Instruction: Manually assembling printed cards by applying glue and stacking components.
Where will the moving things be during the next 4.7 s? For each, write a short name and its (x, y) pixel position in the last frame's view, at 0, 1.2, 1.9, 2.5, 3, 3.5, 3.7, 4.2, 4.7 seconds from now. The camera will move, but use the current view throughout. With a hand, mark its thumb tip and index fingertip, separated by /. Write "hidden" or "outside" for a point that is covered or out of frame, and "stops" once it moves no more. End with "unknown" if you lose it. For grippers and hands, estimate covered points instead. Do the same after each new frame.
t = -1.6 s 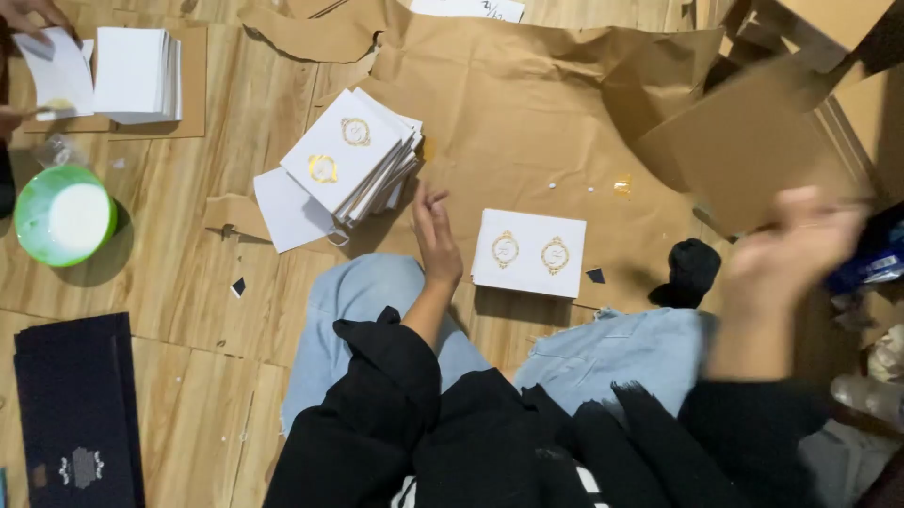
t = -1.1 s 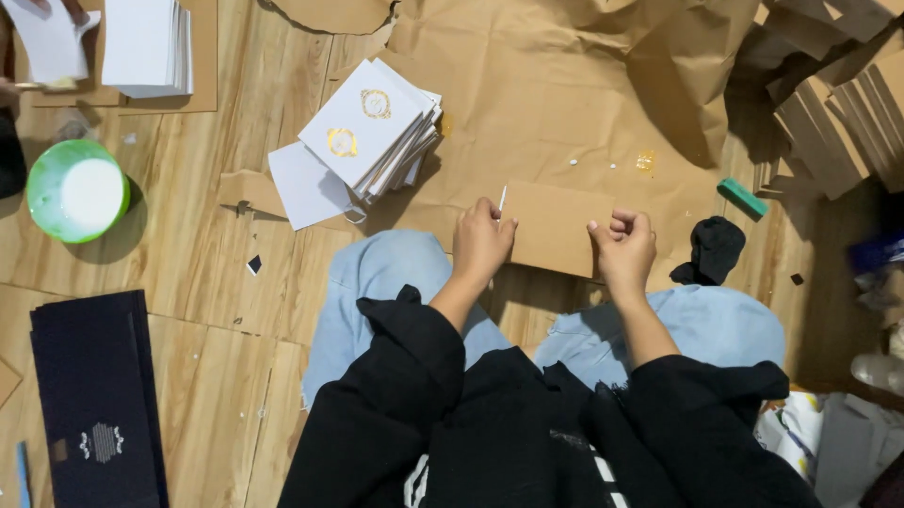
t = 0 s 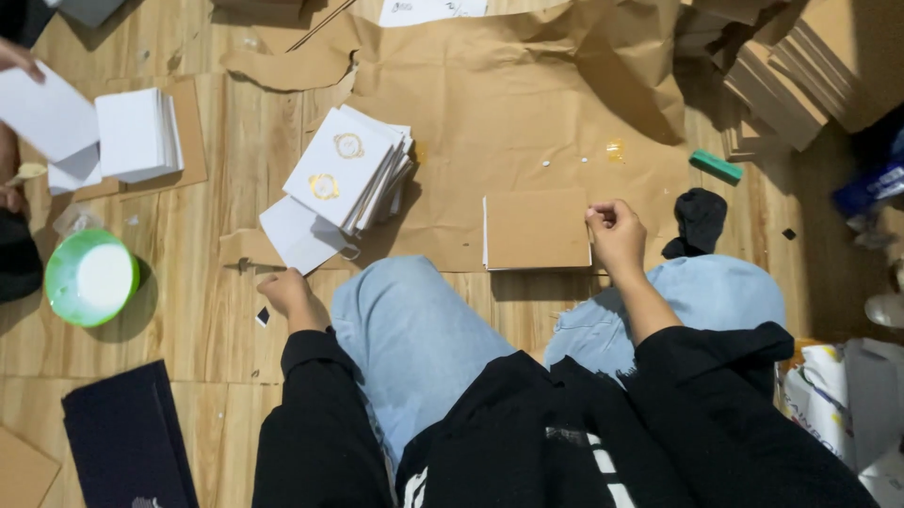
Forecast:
white sheet with gold emblems: (301, 233) (564, 153) (575, 227) (559, 234) (551, 146) (556, 169) (559, 179) (504, 262) (583, 216)
left hand: (292, 274)/(272, 279) (519, 172)/(543, 121) (561, 215)/(597, 256) (542, 228)/(576, 263) (489, 266)/(479, 238) (472, 195)/(423, 170) (471, 192)/(423, 167) (478, 172)/(427, 125) (505, 210)/(465, 201)
right hand: (591, 213)/(595, 209) (624, 173)/(608, 202) (575, 202)/(590, 213) (567, 225)/(597, 214) (633, 102)/(651, 105) (631, 164)/(655, 174) (635, 186)/(654, 191) (532, 381)/(534, 358) (666, 210)/(675, 218)

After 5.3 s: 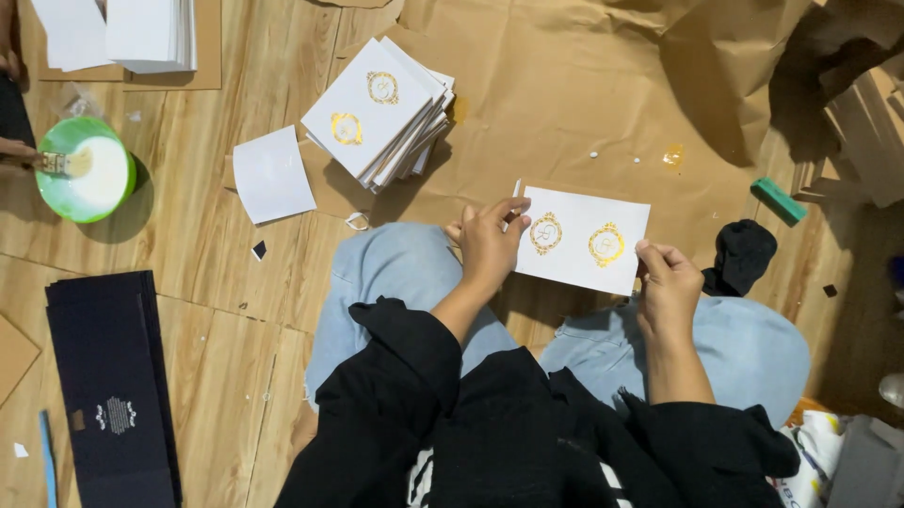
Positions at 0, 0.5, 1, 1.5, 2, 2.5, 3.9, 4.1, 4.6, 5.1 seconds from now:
white sheet with gold emblems: (579, 240) (576, 225) (573, 223) (573, 222) (570, 225) (567, 229) stops
black cloth wad: (742, 255) (742, 255) (742, 255) (742, 255) (742, 255) (742, 255) (551, 181) (560, 180) (605, 183) (614, 249)
left hand: (527, 221)/(528, 208) (522, 208)/(524, 195) (521, 208)/(523, 194) (522, 207)/(524, 193) (522, 210)/(522, 195) (519, 208)/(494, 211) (531, 210)/(522, 172) (530, 210)/(522, 171) (531, 211)/(522, 172) (547, 215)/(524, 173)
right hand: (638, 244)/(641, 250) (631, 230)/(634, 236) (627, 231)/(630, 237) (619, 233)/(623, 240) (623, 235)/(629, 243) (631, 234)/(621, 246) (545, 185)/(547, 167) (555, 186)/(557, 167) (607, 187)/(615, 172) (600, 254)/(626, 251)

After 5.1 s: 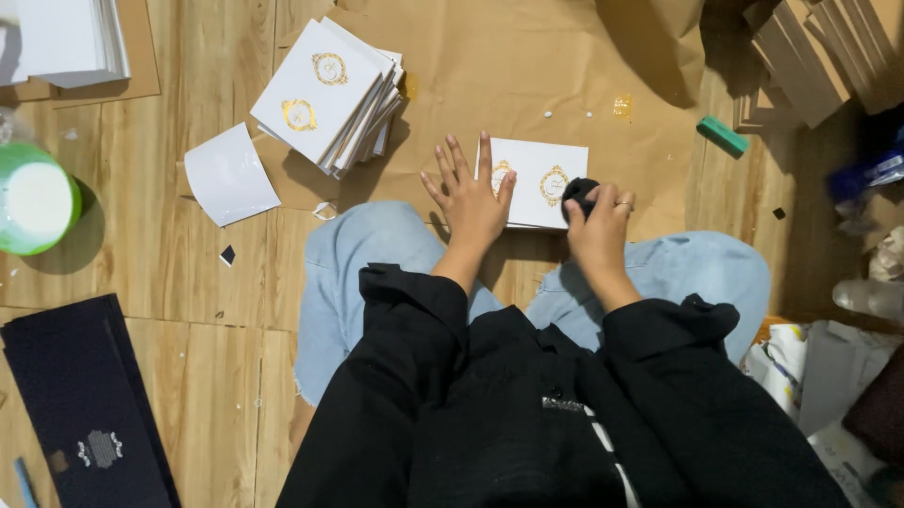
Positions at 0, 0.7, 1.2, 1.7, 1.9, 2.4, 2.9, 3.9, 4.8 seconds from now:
black cloth wad: (581, 198) (609, 188) (623, 187) (474, 180) (472, 205) (522, 98) (488, 142) (541, 217) (581, 211)
left hand: (512, 173)/(484, 135) (505, 173)/(484, 137) (462, 147)/(445, 125) (444, 130)/(447, 102) (444, 127)/(446, 109) (426, 145)/(418, 141) (453, 161)/(433, 154) (450, 161)/(430, 158) (449, 167)/(428, 173)
right hand: (568, 205)/(592, 198) (600, 185)/(612, 171) (618, 182)/(633, 173) (461, 197)/(465, 166) (474, 218)/(469, 199) (520, 96)/(522, 71) (481, 145)/(479, 133) (536, 227)/(532, 210) (580, 224)/(579, 203)

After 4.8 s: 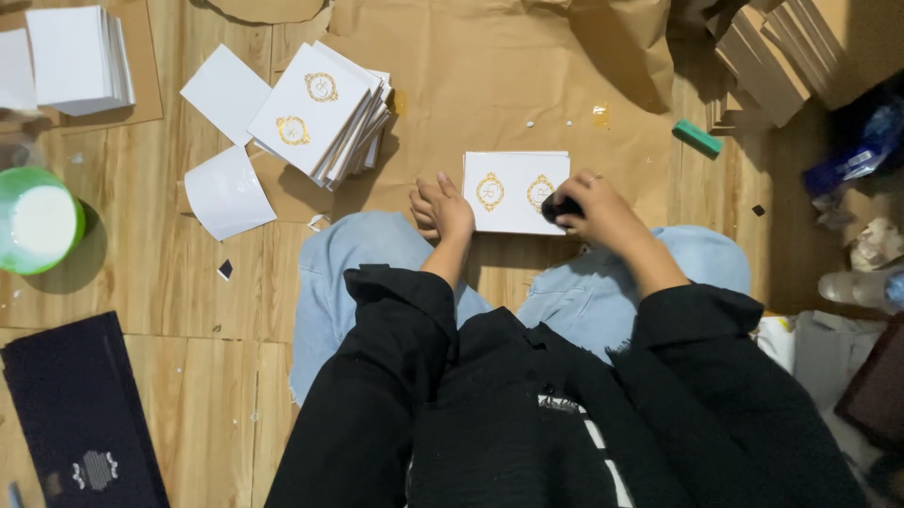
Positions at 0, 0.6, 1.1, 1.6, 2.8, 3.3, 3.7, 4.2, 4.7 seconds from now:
black cloth wad: (562, 209) (685, 204) stops
brown cardboard rectangle: hidden hidden hidden outside (519, 187) (513, 194) stops
white sheet with gold emblems: (229, 193) (229, 193) (229, 193) (229, 193) (229, 193) (229, 193) (229, 193) (222, 193) (425, 122)
left hand: (437, 175)/(417, 183) (423, 166)/(403, 173) (428, 166)/(398, 153) (441, 160)/(418, 145) (472, 201)/(461, 198) (259, 180)/(244, 169) (212, 242)/(207, 243) (191, 222)/(189, 226) (352, 164)/(357, 157)
right hand: (564, 224)/(562, 203) (689, 161)/(703, 176) (876, 94)/(851, 85) (860, 35)/(852, 45) (569, 203)/(578, 196) (578, 197)/(581, 198) (571, 200)/(575, 200) (572, 199)/(579, 200) (525, 209)/(535, 203)

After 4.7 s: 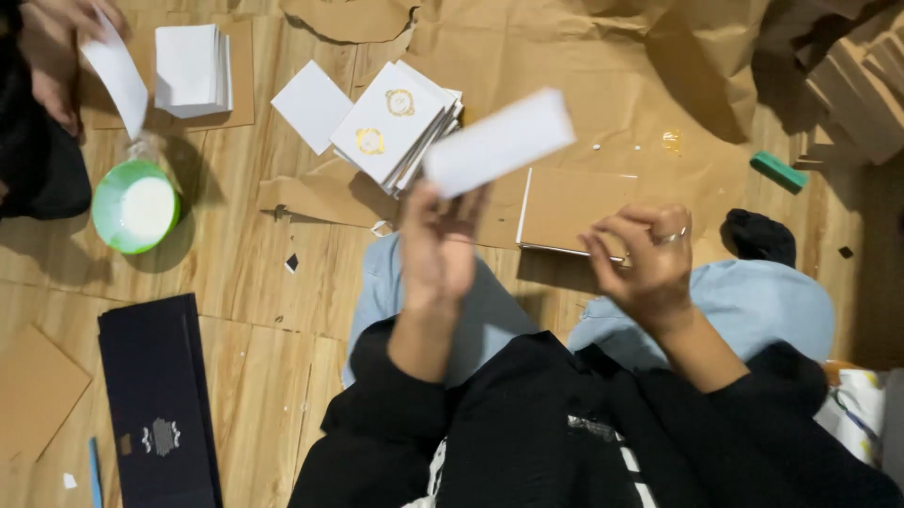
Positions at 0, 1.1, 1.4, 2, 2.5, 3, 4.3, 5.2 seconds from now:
white sheet with gold emblems: (499, 143) (603, 208) (598, 203) (589, 218) (581, 209) stops
left hand: (431, 178)/(435, 172) (522, 199)/(508, 193) (525, 191)/(507, 174) (534, 206)/(539, 188) (528, 197)/(531, 177) (528, 198)/(530, 176) (561, 187)/(560, 152) (479, 175)/(477, 160)
right hand: (590, 231)/(602, 225) (682, 234)/(708, 239) (679, 214)/(694, 218) (639, 216)/(646, 221) (630, 209)/(636, 214) (626, 214)/(634, 219) (610, 194)/(634, 159) outside

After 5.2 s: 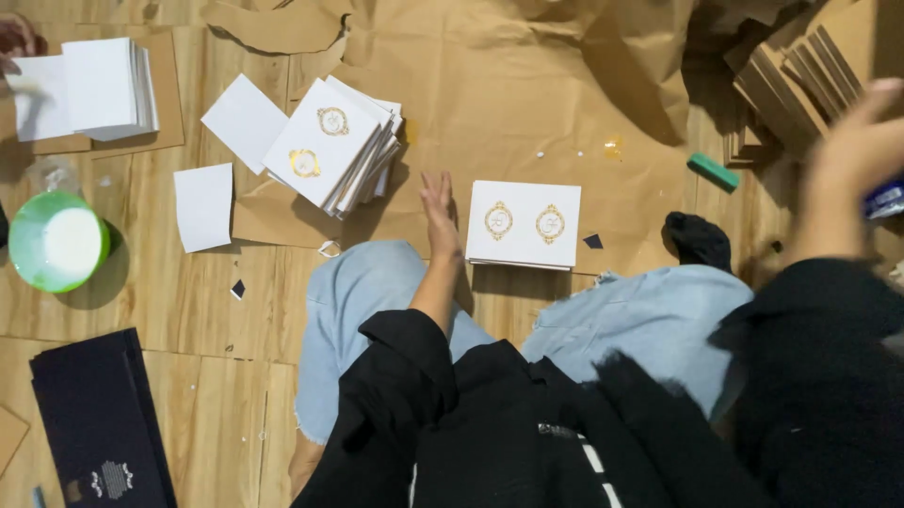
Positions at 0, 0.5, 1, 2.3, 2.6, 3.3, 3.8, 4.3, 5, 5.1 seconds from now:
white sheet with gold emblems: (203, 207) (203, 207) (203, 207) (203, 207) (203, 207) (202, 208) (200, 209) (136, 144) (534, 183) (563, 199)
left hand: (423, 191)/(423, 171) (410, 197)/(414, 190) (421, 192)/(417, 183) (474, 234)/(469, 223) (407, 210)/(353, 198) (230, 258)/(207, 255) (202, 260)/(194, 255) (64, 180)/(45, 190) (478, 234)/(472, 244) (498, 254)/(488, 263)

